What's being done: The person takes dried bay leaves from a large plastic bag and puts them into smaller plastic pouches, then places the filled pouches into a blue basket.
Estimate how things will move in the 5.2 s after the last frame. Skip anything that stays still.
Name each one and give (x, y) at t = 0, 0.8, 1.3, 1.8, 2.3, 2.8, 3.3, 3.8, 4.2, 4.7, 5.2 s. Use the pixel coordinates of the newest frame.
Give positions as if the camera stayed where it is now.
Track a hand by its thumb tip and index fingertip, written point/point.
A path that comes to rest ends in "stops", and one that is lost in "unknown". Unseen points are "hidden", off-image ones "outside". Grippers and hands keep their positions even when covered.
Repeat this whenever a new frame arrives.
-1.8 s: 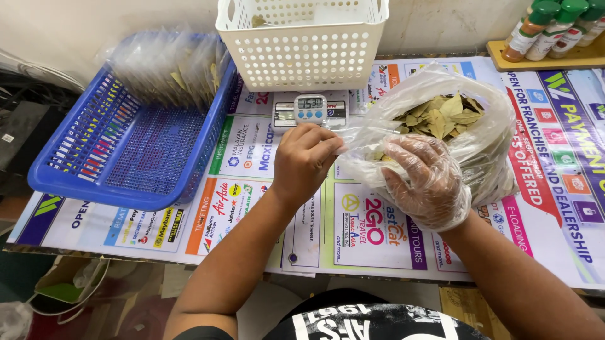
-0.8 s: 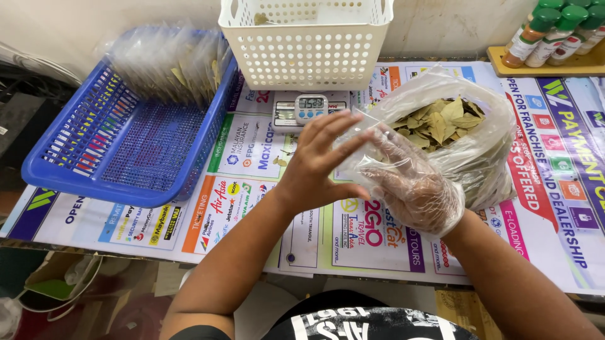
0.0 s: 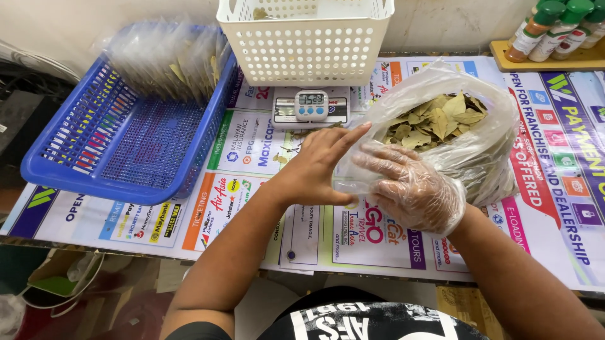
small clear plastic pouch: (354, 168) (346, 154) (346, 153) (352, 150) (356, 156) (354, 155) (354, 158) (354, 156) (356, 159) (351, 152) (360, 162)
small bunch of dried bay leaves: hidden hidden hidden (437, 112) (385, 141) hidden hidden hidden hidden hidden hidden
bunch of dried bay leaves: hidden hidden hidden hidden hidden hidden (423, 125) (447, 99) (396, 130) (397, 132) (392, 137)
left hand: (353, 204)/(368, 126) (353, 190)/(355, 112) (355, 188)/(352, 110) (366, 183)/(352, 111) (371, 187)/(358, 118) (371, 185)/(355, 118) (372, 190)/(356, 120) (371, 189)/(355, 119) (374, 194)/(356, 123) (370, 185)/(344, 121) (371, 201)/(359, 125)
right hand: (367, 198)/(374, 190) (408, 132)/(385, 104) (421, 108)/(419, 96) (434, 114)/(439, 101) (385, 148)/(379, 139) (415, 143)/(425, 104) (418, 133)/(420, 119) (449, 107)/(456, 90) (408, 131)/(409, 118) (403, 143)/(405, 129) (404, 134)/(407, 123)

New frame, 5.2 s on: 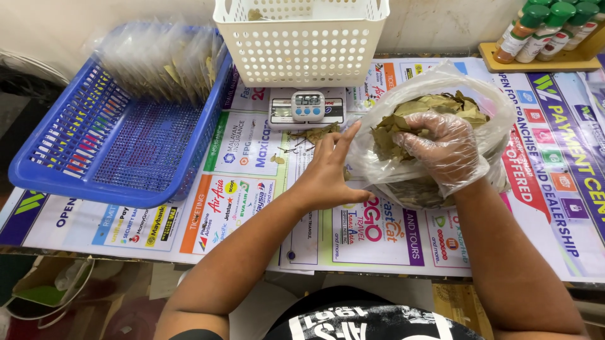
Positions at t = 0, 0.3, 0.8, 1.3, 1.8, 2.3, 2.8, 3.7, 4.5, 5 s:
bunch of dried bay leaves: (389, 135) (391, 135) (362, 154) (351, 158) (349, 157) (352, 162) (351, 162) hidden hidden hidden
few dried bay leaves: hidden hidden hidden hidden hidden (421, 110) (427, 113) (369, 152) hidden hidden
left hand: (372, 199)/(358, 124) (369, 189)/(351, 119) (365, 190)/(354, 120) (367, 183)/(350, 112) (366, 186)/(352, 116) (367, 192)/(357, 121) (367, 192)/(357, 121) (361, 189)/(357, 120) (359, 183)/(360, 120) (366, 182)/(356, 119)
right hand: (401, 132)/(404, 122) (402, 138)/(406, 127) (383, 144)/(378, 136) (424, 107)/(421, 102) (412, 147)/(405, 120) (425, 120)/(435, 106) (436, 123)/(439, 111) (391, 138)/(391, 116) (403, 132)/(413, 115) (414, 141)/(410, 123)

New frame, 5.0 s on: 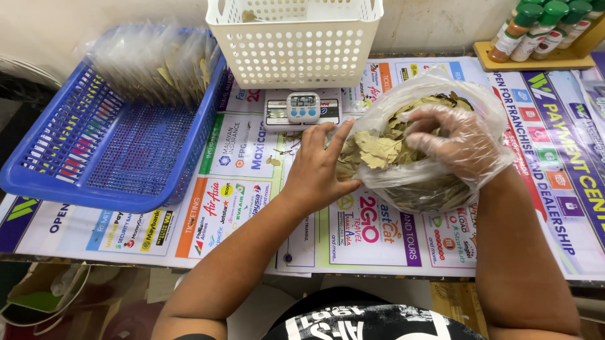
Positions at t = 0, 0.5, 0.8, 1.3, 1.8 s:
small clear plastic pouch: (349, 157) (350, 157) (352, 149) (355, 147) (358, 146)
left hand: (362, 183)/(351, 121) (355, 182)/(350, 117) (353, 172)/(344, 109) (359, 171)/(360, 119) (344, 147)/(353, 132)
right hand: (409, 142)/(406, 124) (396, 130)/(393, 126) (369, 169)/(374, 151) (366, 155)/(374, 142) (399, 138)/(377, 136)

